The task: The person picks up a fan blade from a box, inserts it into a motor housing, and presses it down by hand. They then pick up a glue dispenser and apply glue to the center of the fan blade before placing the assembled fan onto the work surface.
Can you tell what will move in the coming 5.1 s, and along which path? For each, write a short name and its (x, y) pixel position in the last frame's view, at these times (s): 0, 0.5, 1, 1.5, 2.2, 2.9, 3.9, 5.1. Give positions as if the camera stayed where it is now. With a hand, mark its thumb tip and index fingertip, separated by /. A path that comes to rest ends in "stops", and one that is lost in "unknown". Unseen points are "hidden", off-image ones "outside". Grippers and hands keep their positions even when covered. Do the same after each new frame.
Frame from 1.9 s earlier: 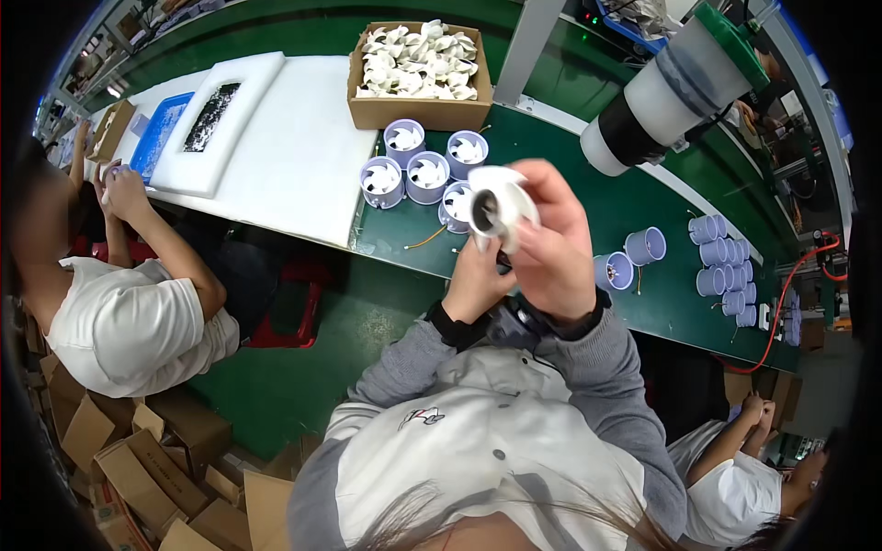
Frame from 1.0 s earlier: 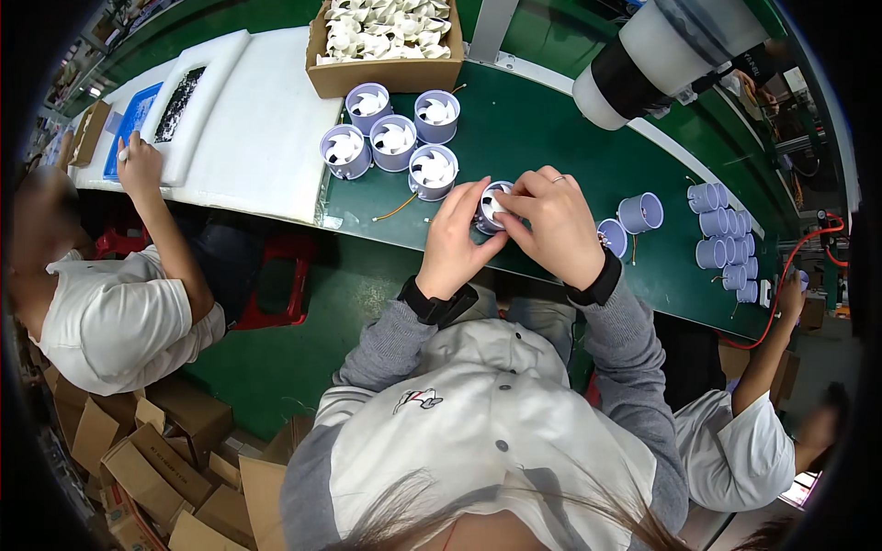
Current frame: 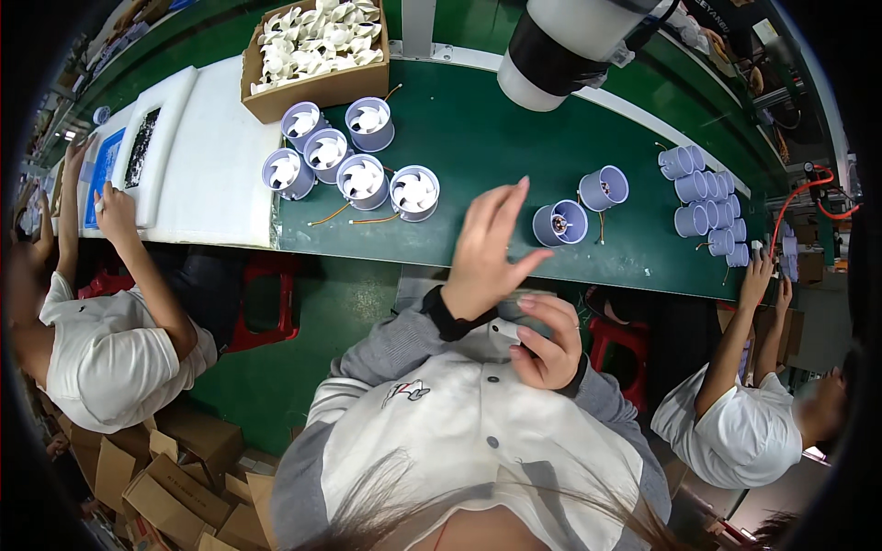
purple motor housing: (560, 223) (476, 244) hidden hidden (462, 210) (462, 213) (467, 209) (476, 142)
white fan blade: hidden hidden hidden hidden (505, 225) (466, 211) (470, 207) (478, 137)
purple motor housing: (602, 187) (602, 187) (602, 187) (602, 187) (602, 187) (602, 187) (602, 187) (457, 223)
left hand: (541, 249)/(525, 179) (493, 261)/(481, 214) (482, 241)/(467, 198) (480, 239)/(459, 195) (467, 237)/(451, 188) (473, 237)/(449, 189) (473, 238)/(453, 188) (462, 250)/(448, 198)
right hand: (507, 345)/(511, 330) (428, 282)/(409, 262) (341, 26)/(344, 26) (340, 19)/(342, 16) (525, 227)/(466, 215) (485, 218)/(470, 195) (486, 234)/(482, 217) (487, 257)/(447, 216)

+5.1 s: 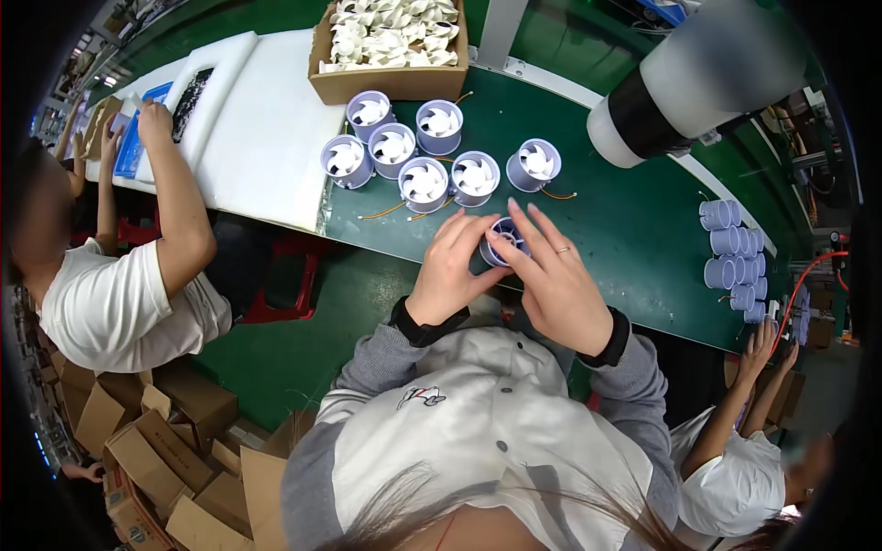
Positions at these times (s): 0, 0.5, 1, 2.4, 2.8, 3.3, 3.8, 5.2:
purple motor housing: (533, 164) (533, 164) (533, 164) (533, 164) (533, 164) (508, 153) (490, 147) (490, 147)
white fan blade: (536, 160) (536, 160) (536, 160) (536, 160) (536, 160) (509, 150) (486, 133) (486, 133)
purple motor housing: (504, 242) (489, 229) (488, 228) (483, 226) (480, 221) (465, 171) (464, 178) (464, 178)
white fan blade: hidden hidden (351, 22) (480, 226) (479, 220) (466, 167) stops
left hand: (498, 267)/(495, 215) (498, 254)/(481, 204) (493, 258)/(478, 211) (483, 254)/(468, 201) (478, 243)/(460, 194) (464, 199)/(443, 158) (541, 262)/(541, 246) (691, 237)/(708, 218)
right hand: (524, 279)/(495, 234) (397, 23)/(390, 15) (365, 33)/(367, 11) (484, 255)/(486, 220) (507, 268)/(511, 224) (493, 187)/(521, 120) (577, 240)/(601, 184) (689, 266)/(704, 237)

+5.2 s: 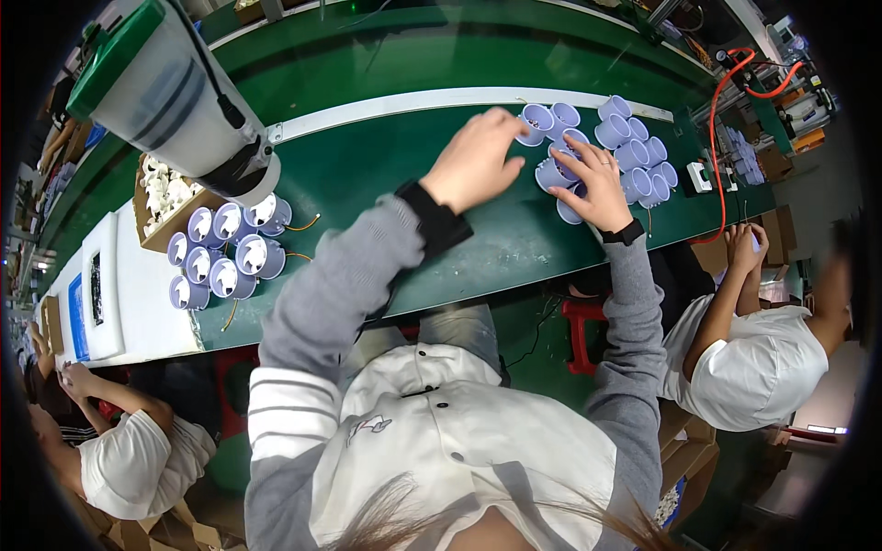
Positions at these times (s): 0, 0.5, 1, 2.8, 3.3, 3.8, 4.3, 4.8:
white glue dispenser with black tape: (176, 99) (176, 99) (176, 99) (404, 170) (398, 175) (397, 174) (394, 175) (442, 121)
purple motor housing: hidden hidden hidden (334, 278) (333, 278) (332, 277) (332, 276) (331, 224)
purple motor housing: (535, 124) (549, 117) (454, 193) (387, 257) stops
left hand: (518, 164)/(525, 132) (545, 130)/(546, 118) (450, 208)/(449, 194) (388, 274)/(349, 233) unknown
right hand: (554, 189)/(553, 149) (565, 194)/(574, 159) (495, 194)/(494, 130) (386, 253)/(367, 176) (382, 267)/(363, 184) (376, 258)/(362, 180) (373, 258)/(354, 178) (430, 210)/(426, 109)

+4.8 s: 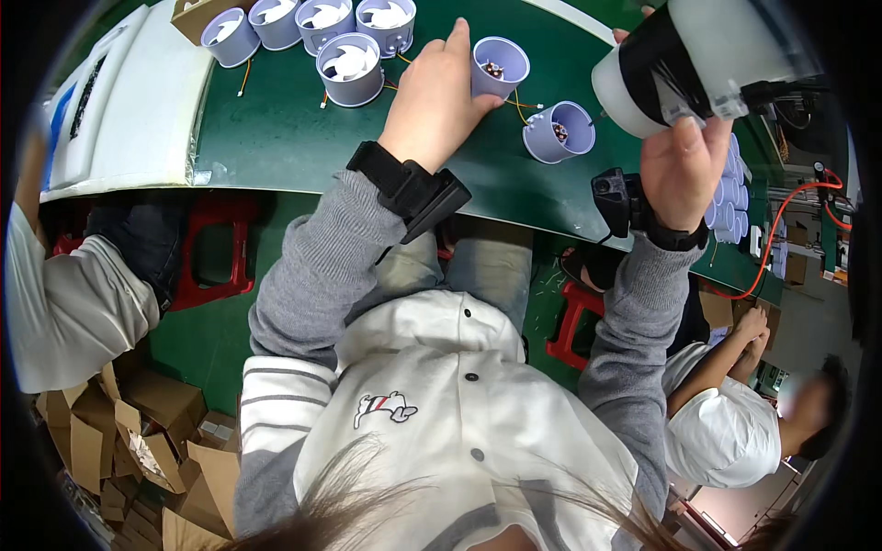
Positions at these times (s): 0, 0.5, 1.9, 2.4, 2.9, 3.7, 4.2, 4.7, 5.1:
white glue dispenser with black tape: (700, 62) (687, 81) (630, 88) (628, 90) (629, 86) (709, 67) (784, 137) (832, 217) (790, 132)
purple motor housing: (498, 69) (492, 14) stops
purple motor housing: (558, 132) (563, 141) (516, 152) (517, 155) (517, 154) (508, 127) (495, 49) stops
purple motor housing: hidden hidden hidden hidden hidden hidden hidden (680, 142) (575, 126)
purple motor housing: hidden hidden hidden hidden hidden hidden hidden (695, 175) (607, 169)
left hand: (490, 101)/(474, 40) (560, 171)/(551, 110) (525, 184)/(510, 120) (527, 187)/(511, 123) (528, 184)/(513, 120) (506, 158)/(489, 97) (612, 168)/(632, 102) (670, 218)/(688, 192) (567, 230)/(613, 193)
right hand: (684, 125)/(695, 43) (633, 156)/(664, 68) (569, 157)/(608, 60) (566, 157)/(605, 63) (584, 159)/(591, 63) (678, 130)/(703, 50) (733, 193)/(773, 126) (780, 258)/(820, 211) (723, 203)/(764, 116)

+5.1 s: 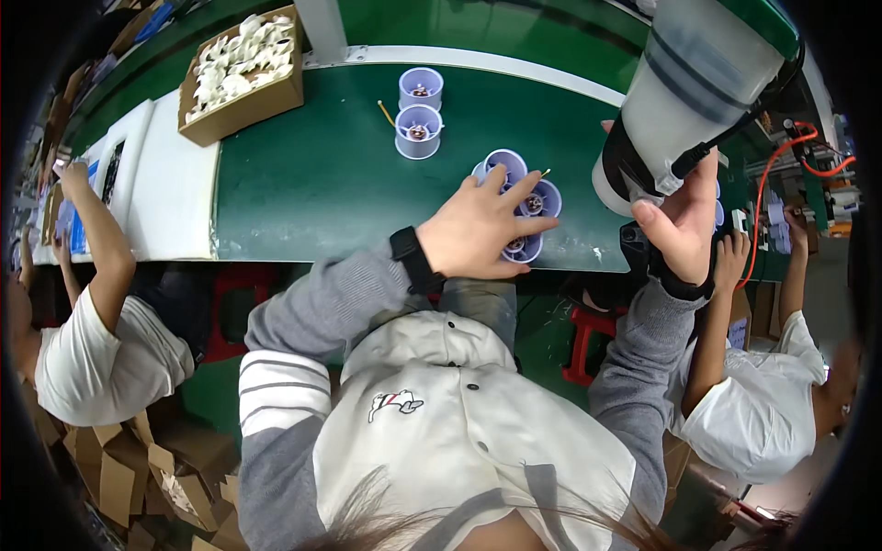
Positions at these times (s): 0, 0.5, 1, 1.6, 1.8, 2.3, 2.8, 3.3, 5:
white glue dispenser with black tape: (689, 103) (499, 71) (487, 117) (487, 131) (483, 130) (485, 133) (477, 140) (390, 118) (427, 137)
purple motor housing: (520, 244) (410, 213) (412, 216) (433, 213) (434, 214) (433, 215) (432, 212) (421, 229) (421, 229)
purple motor housing: hidden (365, 193) (373, 192) (373, 192) (373, 192) (373, 192) (373, 192) (372, 196) (386, 205)
purple motor housing: (502, 171) (364, 149) (373, 156) stops
purple motor housing: (539, 201) (405, 167) stops
left hand: (518, 262)/(554, 220) (423, 242)/(397, 165) (422, 244)/(360, 202) (452, 237)/(410, 203) (448, 236)/(411, 203) (455, 236)/(410, 203) (451, 240)/(408, 205) (400, 217)/(348, 174) (408, 225)/(362, 186)
right hand: (629, 205)/(669, 99) (437, 191)/(459, 88) (432, 206)/(465, 111) (437, 213)/(468, 120) (438, 211)/(464, 123) (439, 213)/(467, 123) (449, 209)/(468, 105) (377, 164)/(383, 93) (422, 189)/(414, 120)

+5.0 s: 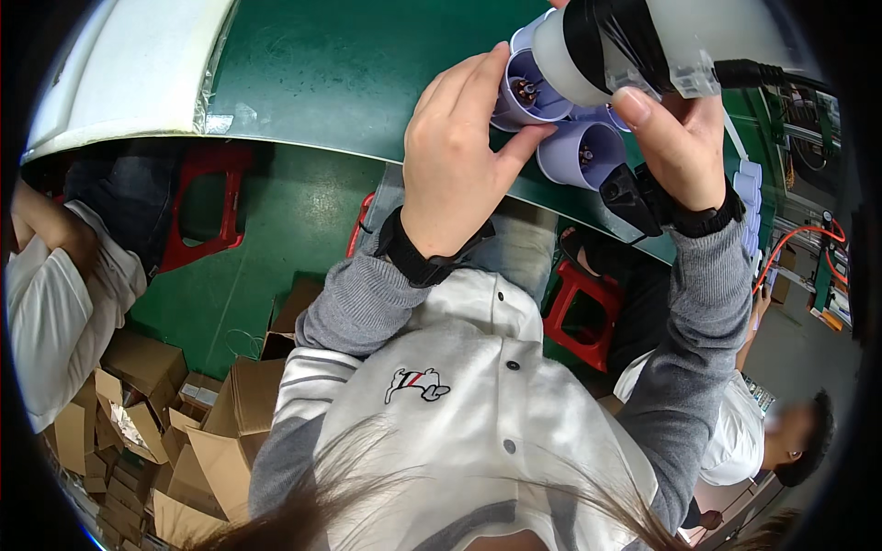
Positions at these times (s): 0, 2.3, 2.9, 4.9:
white glue dispenser with black tape: (655, 44) (704, 75) (716, 56) (673, 52)
purple motor housing: (531, 91) (482, 54) stops
right hand: (628, 98)/(625, 13) (678, 114)/(678, 45) (731, 95)/(729, 31) (654, 75)/(656, 12)

